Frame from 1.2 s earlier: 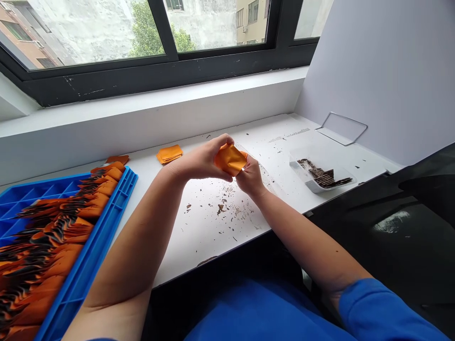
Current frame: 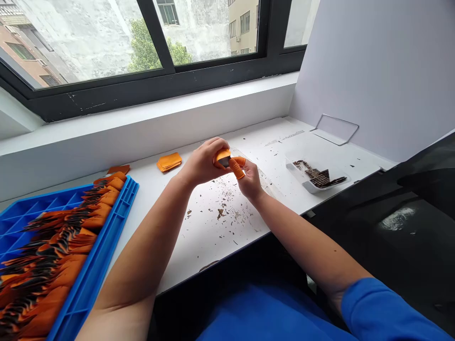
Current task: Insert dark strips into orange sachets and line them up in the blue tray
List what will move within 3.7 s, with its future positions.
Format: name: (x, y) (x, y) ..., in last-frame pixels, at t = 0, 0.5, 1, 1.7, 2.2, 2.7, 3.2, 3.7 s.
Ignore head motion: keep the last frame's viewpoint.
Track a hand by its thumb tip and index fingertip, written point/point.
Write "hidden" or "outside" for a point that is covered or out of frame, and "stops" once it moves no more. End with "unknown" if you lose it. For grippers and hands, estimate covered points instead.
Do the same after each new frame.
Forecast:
orange sachet: (223, 158) (210, 152) (204, 147) (203, 148) (217, 169) (216, 185) (218, 190) (226, 192)
dark brown strip: hidden hidden hidden (324, 165) (242, 178) (232, 190) stops
left hand: (232, 166)/(226, 155) (229, 163)/(218, 150) (223, 157)/(213, 147) (221, 159)/(211, 148) (231, 190)/(235, 171) (215, 206)/(222, 186) (220, 224)/(231, 199) (229, 219)/(236, 201)
right hand: (228, 160)/(225, 165) (236, 157)/(230, 158) (322, 161)/(316, 157) (328, 167)/(329, 162) (252, 181)/(255, 177) (243, 193)/(247, 190) (238, 186)/(236, 184) (238, 193)/(232, 189)

